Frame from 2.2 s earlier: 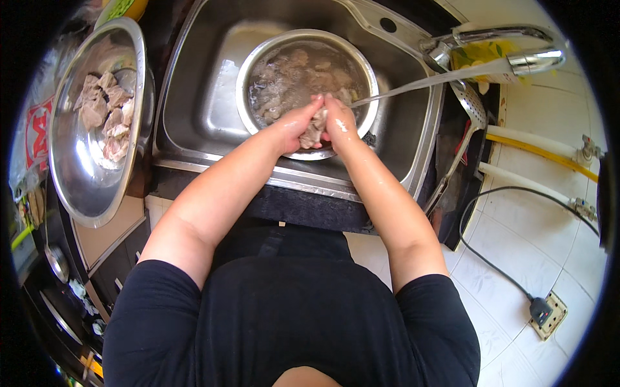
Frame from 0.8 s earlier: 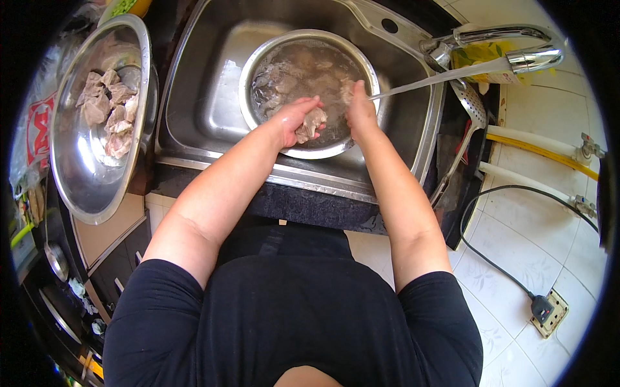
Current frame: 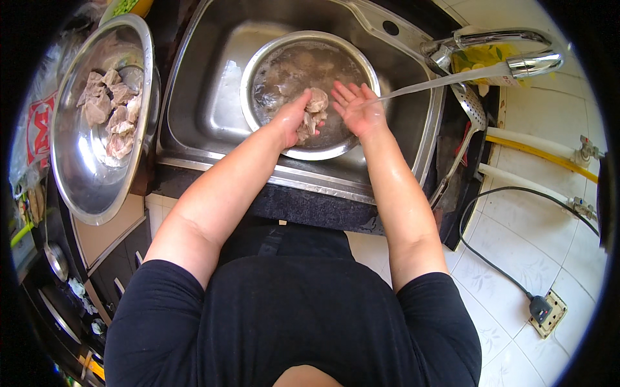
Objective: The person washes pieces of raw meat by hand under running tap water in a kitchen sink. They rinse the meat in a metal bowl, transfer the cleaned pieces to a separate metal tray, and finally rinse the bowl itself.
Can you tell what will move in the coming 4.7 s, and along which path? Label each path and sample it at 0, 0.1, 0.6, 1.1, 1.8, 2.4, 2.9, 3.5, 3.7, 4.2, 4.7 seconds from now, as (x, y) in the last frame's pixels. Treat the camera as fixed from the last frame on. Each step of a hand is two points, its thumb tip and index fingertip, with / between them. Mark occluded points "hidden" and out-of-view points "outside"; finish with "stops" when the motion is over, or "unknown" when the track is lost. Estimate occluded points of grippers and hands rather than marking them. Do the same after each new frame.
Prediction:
handful of pale meat chunks: (313, 114) (319, 120) (352, 109) (346, 119) (346, 116) (329, 108) (284, 111) (274, 104) (275, 103) (282, 108) (281, 103)
left hand: (309, 92)/(322, 103) (317, 96)/(329, 108) (358, 99)/(355, 104) (346, 92)/(357, 106) (354, 99)/(355, 105) (345, 118)/(337, 109) (286, 92)/(293, 96) (266, 84)/(281, 89) (270, 84)/(281, 88) (281, 88)/(293, 92) (276, 84)/(290, 86)
right hand: (363, 84)/(347, 84) (347, 89)/(343, 88) (375, 84)/(354, 90) (374, 89)/(348, 94) (374, 91)/(351, 91) (336, 95)/(332, 97) (373, 85)/(366, 91) (339, 98)/(333, 101) (347, 94)/(341, 95) (354, 93)/(339, 101) (323, 92)/(322, 95)

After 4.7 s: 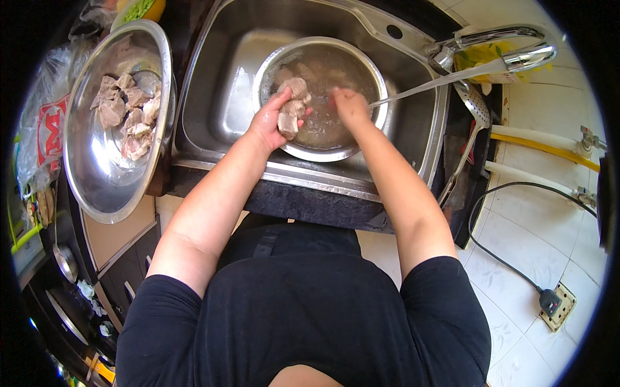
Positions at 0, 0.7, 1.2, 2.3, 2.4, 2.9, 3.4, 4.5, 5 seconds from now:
handful of pale meat chunks: (293, 106) (285, 102) (287, 104) (290, 105) (291, 105) (117, 64) hidden hidden hidden
left hand: (287, 88)/(300, 90) (276, 84)/(291, 84) (278, 84)/(292, 85) (290, 90)/(291, 91) (297, 95)/(295, 94) (110, 78)/(103, 69) (288, 98)/(284, 85) (319, 132)/(318, 120) (336, 104)/(335, 113)
right hand: (332, 95)/(331, 98) (337, 101)/(336, 97) (346, 94)/(349, 96) (335, 107)/(342, 106) (330, 107)/(337, 105) (175, 14)/(171, 2) (328, 113)/(329, 108) (345, 100)/(343, 103) (349, 93)/(347, 104)

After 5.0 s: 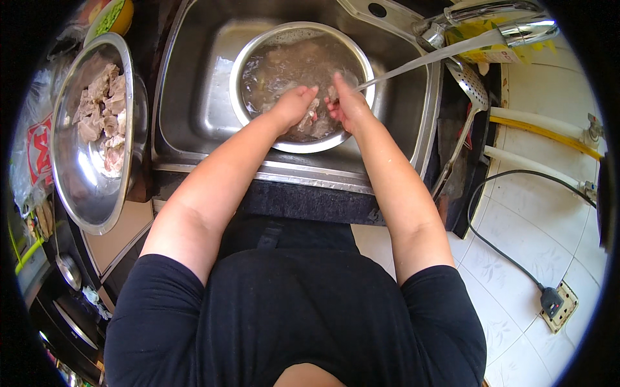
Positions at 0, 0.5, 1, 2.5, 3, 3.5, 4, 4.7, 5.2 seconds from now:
handful of pale meat chunks: (312, 118) (317, 113) (287, 93) (254, 98) (252, 95) stops
left hand: (319, 91)/(319, 100) (322, 83)/(328, 95) (277, 80)/(291, 81) (241, 82)/(264, 81) (238, 80)/(262, 77) (238, 79)/(261, 79) (233, 80)/(254, 78) stops
right hand: (333, 78)/(332, 90) (326, 78)/(320, 88) (309, 125)/(311, 118) (323, 86)/(327, 80) (317, 112)/(320, 111) (298, 115)/(298, 104) (295, 120)/(290, 112) (306, 94)/(297, 95) (322, 76)/(310, 89)

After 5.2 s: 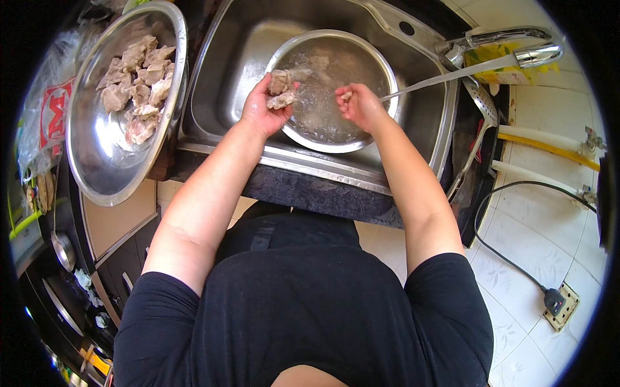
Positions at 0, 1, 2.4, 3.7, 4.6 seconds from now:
left hand: (268, 74)/(286, 77) (271, 68)/(296, 68) (319, 97)/(327, 103) (333, 100)/(337, 102) (316, 85)/(333, 95)
right hand: (351, 83)/(338, 94) (316, 61)/(306, 49) (336, 87)/(331, 91) (361, 81)/(352, 85) (351, 80)/(349, 88)

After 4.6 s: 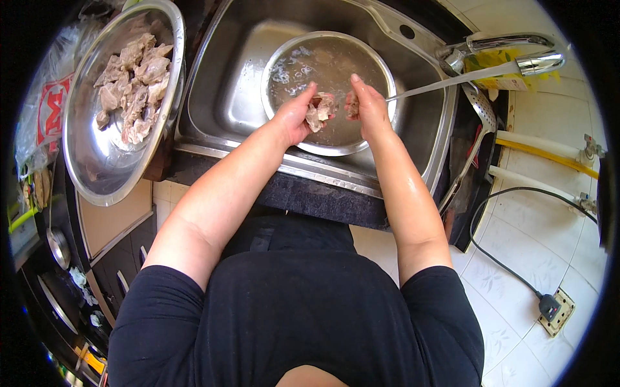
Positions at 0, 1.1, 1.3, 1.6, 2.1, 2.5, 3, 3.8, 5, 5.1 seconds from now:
handful of small meat scraps: (320, 112) (308, 117) (309, 122) (316, 117) (108, 46) hidden hidden hidden hidden hidden
handful of pinkish meat chunks: hidden hidden hidden hidden hidden (332, 93) (304, 102) (302, 125) (305, 114) (304, 116)
left hand: (315, 87)/(331, 97) (311, 101)/(314, 100) (314, 107)/(316, 106) (326, 99)/(329, 100) (113, 46)/(121, 37) (203, 69)/(193, 36) (294, 96)/(301, 100) (306, 97)/(310, 100) (300, 93)/(303, 89) (301, 95)/(305, 92)
right hand: (350, 83)/(347, 91) (342, 111)/(345, 110) (343, 103)/(348, 99) (328, 89)/(318, 82) (339, 96)/(345, 90) (344, 91)/(339, 90) (329, 96)/(334, 101) (333, 94)/(328, 101) (352, 89)/(348, 93) (346, 91)/(342, 92)

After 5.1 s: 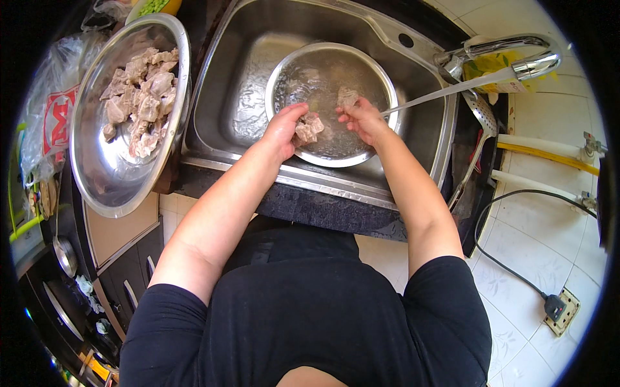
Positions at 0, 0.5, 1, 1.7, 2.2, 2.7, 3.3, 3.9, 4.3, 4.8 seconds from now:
handful of pinkish meat chunks: (308, 128) (305, 117) (300, 117) (315, 126) (316, 127) (312, 122) (314, 111) (121, 102) hidden hidden
yellow ginger slice: hidden hidden hidden hidden hidden hidden hidden hidden (309, 140) (346, 127)
left hand: (305, 107)/(309, 104) (300, 99)/(306, 95) (291, 97)/(296, 95) (314, 106)/(322, 103) (316, 100)/(324, 106) (305, 94)/(319, 103) (293, 89)/(318, 98) (88, 108)/(88, 101) (280, 108)/(285, 93) (315, 113)/(306, 97)
right hand: (348, 102)/(345, 103) (337, 93)/(340, 101) (344, 112)/(345, 102) (373, 103)/(368, 104) (337, 110)/(337, 108) (363, 104)/(359, 107) (349, 98)/(345, 96) (200, 23)/(200, 13) (316, 123)/(315, 110) (348, 114)/(353, 108)

